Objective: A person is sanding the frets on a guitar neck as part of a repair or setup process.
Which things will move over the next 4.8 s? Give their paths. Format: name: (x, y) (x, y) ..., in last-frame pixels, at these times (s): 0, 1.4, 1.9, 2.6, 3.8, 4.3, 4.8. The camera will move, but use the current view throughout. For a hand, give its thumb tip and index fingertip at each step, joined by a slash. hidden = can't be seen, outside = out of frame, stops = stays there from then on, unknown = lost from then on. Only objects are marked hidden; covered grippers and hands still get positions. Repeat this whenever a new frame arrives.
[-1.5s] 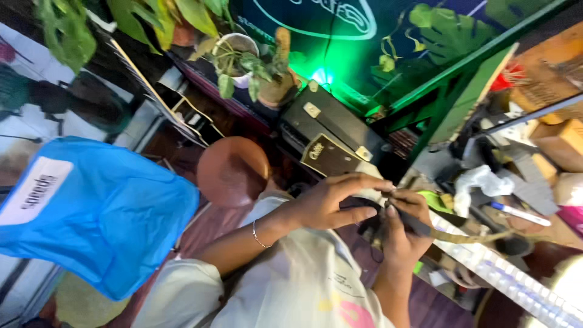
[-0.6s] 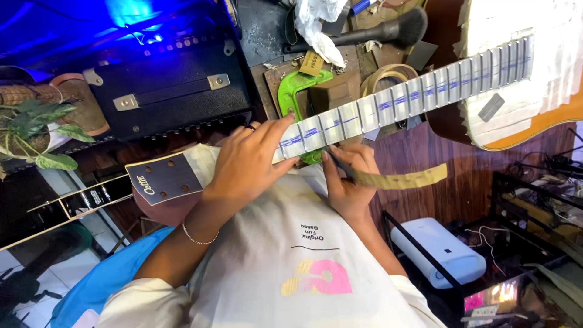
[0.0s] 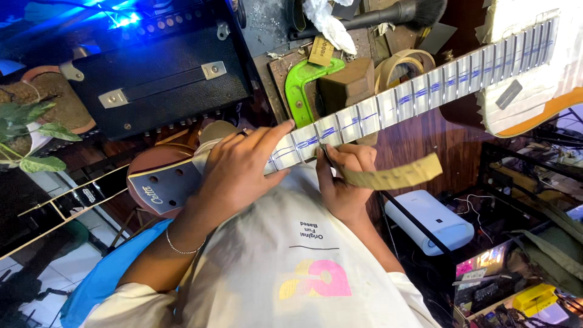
sandpaper strip wrapped on a small tool: (375, 179) (348, 185) (364, 194) (358, 162) (368, 175) (349, 187) (312, 166)
right hand: (320, 150)/(328, 150) (319, 140)/(323, 142) (323, 148)/(325, 155) (318, 132)/(324, 142) (321, 145)/(328, 156) (334, 162)/(340, 160) (321, 144)/(324, 149)

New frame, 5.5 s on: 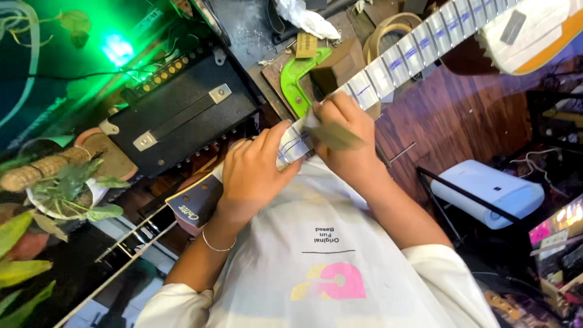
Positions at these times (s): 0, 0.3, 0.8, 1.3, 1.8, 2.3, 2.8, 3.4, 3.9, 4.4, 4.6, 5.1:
sandpaper strip wrapped on a small tool: (330, 134) (313, 121) (321, 154) (294, 128) (320, 164) (309, 161) (300, 147) (347, 160) (298, 107) (344, 144) (328, 120) (351, 157)
left hand: (298, 159)/(285, 125) (298, 158)/(284, 126) (297, 159)/(289, 124) (299, 160)/(275, 143) (293, 166)/(286, 123) (290, 165)/(284, 124) (290, 165)/(282, 131) (296, 159)/(287, 119) stops
right hand: (313, 123)/(320, 122) (312, 127)/(316, 119) (328, 142)/(323, 137) (315, 129)/(322, 127) (338, 139)/(333, 142) (333, 139)/(332, 140) (322, 138)/(325, 133) (314, 149)/(324, 132) (311, 126)/(314, 121) (321, 144)/(326, 136) (310, 135)/(315, 126) (322, 151)/(327, 140)

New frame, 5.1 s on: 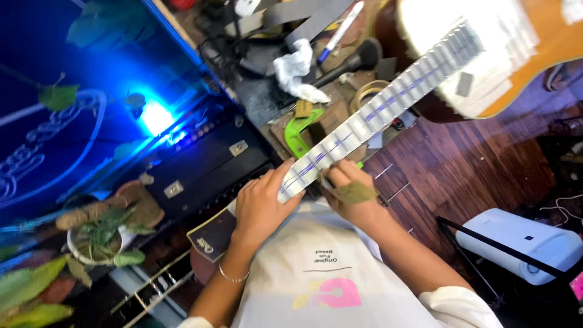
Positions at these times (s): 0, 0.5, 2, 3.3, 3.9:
sandpaper strip wrapped on a small tool: (346, 192) (318, 178) (315, 153) (401, 263) (440, 314)
left hand: (300, 194)/(290, 161) (298, 192)/(289, 160) (299, 195)/(289, 162) (354, 268)/(346, 252) (397, 312)/(386, 297)
right hand: (321, 187)/(325, 178) (313, 173)/(317, 168) (305, 168)/(310, 161) (360, 271)/(359, 266) (403, 327)/(404, 311)

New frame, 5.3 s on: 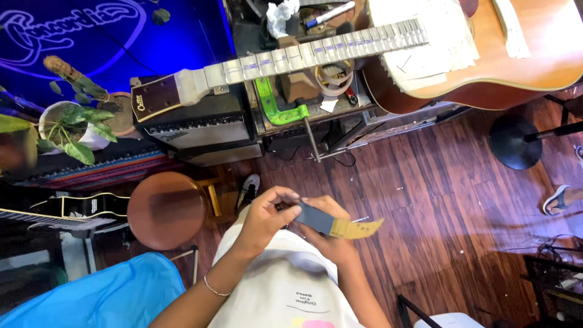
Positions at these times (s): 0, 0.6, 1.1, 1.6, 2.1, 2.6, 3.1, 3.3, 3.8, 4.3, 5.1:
sandpaper strip wrapped on a small tool: (333, 226) (353, 240) (341, 233) (321, 238) (333, 199) (343, 158) (323, 158) (327, 161) (333, 162) (328, 155) (318, 158)
left hand: (299, 211)/(296, 197) (322, 216)/(321, 205) (311, 218)/(310, 208) (289, 215)/(289, 210) (295, 183)/(298, 179) (312, 143)/(315, 138) (307, 152)/(309, 146) (308, 152)/(309, 146) (309, 148)/(311, 142) (309, 139)/(312, 138) (297, 146)/(300, 145)
right hand: (299, 222)/(303, 202) (320, 228)/(328, 210) (305, 230)/(312, 212) (286, 228)/(290, 210) (298, 196)/(303, 171) (321, 146)/(320, 138) (320, 164)/(320, 156) (319, 166)/(319, 158) (321, 160)/(321, 151) (321, 147)/(323, 137) (296, 147)/(299, 132)

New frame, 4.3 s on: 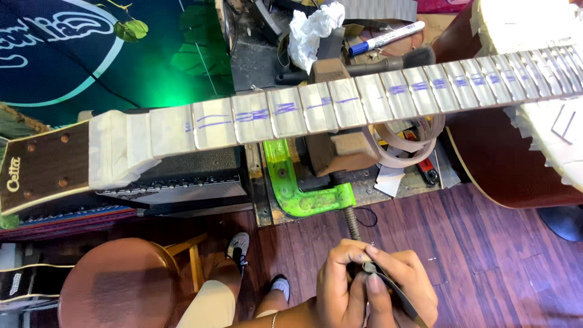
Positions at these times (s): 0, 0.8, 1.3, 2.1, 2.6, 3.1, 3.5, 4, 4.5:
sandpaper strip wrapped on a small tool: (405, 305) outside (333, 303) (574, 326) (517, 265) (447, 139) (416, 168) (434, 211) (410, 135)
left hand: (368, 272)/(368, 261) (335, 276)/(339, 264) (275, 228)/(286, 209) (415, 218)/(398, 195) (381, 194)/(362, 166) (340, 148)/(300, 66) (307, 171)/(298, 122) (245, 132)/(265, 54) (233, 132)/(257, 58)
right hand: (381, 268)/(381, 245) (337, 293)/(348, 256) (247, 232)/(268, 184) (406, 229)/(424, 180) (366, 230)/(379, 175) (359, 147)/(339, 149) (320, 159)/(326, 157) (325, 160)/(336, 164) (313, 97)/(322, 101)

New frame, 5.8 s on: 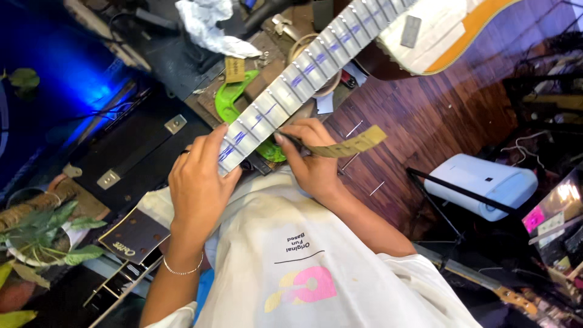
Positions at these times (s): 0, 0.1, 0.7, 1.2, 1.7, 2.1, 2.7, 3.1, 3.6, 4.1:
sandpaper strip wrapped on a small tool: (330, 150) (332, 151) (367, 133) (371, 127) (372, 117) (369, 117) (365, 129) (362, 125) (364, 119) (356, 110)
left hand: (233, 163)/(224, 127) (235, 161)/(226, 126) (262, 144)/(257, 103) (275, 142)/(276, 97) (272, 138)/(274, 94) (271, 137)/(273, 93) (272, 137)/(273, 93) (274, 139)/(274, 94) (277, 137)/(279, 91) (275, 142)/(278, 94)
right hand: (276, 136)/(278, 130) (278, 136)/(281, 129) (314, 121)/(315, 116) (316, 110)/(320, 106) (314, 106)/(320, 103) (311, 99)/(316, 97) (313, 95)/(315, 96) (312, 96)/(316, 97) (316, 97)/(319, 96) (323, 97)/(327, 95)

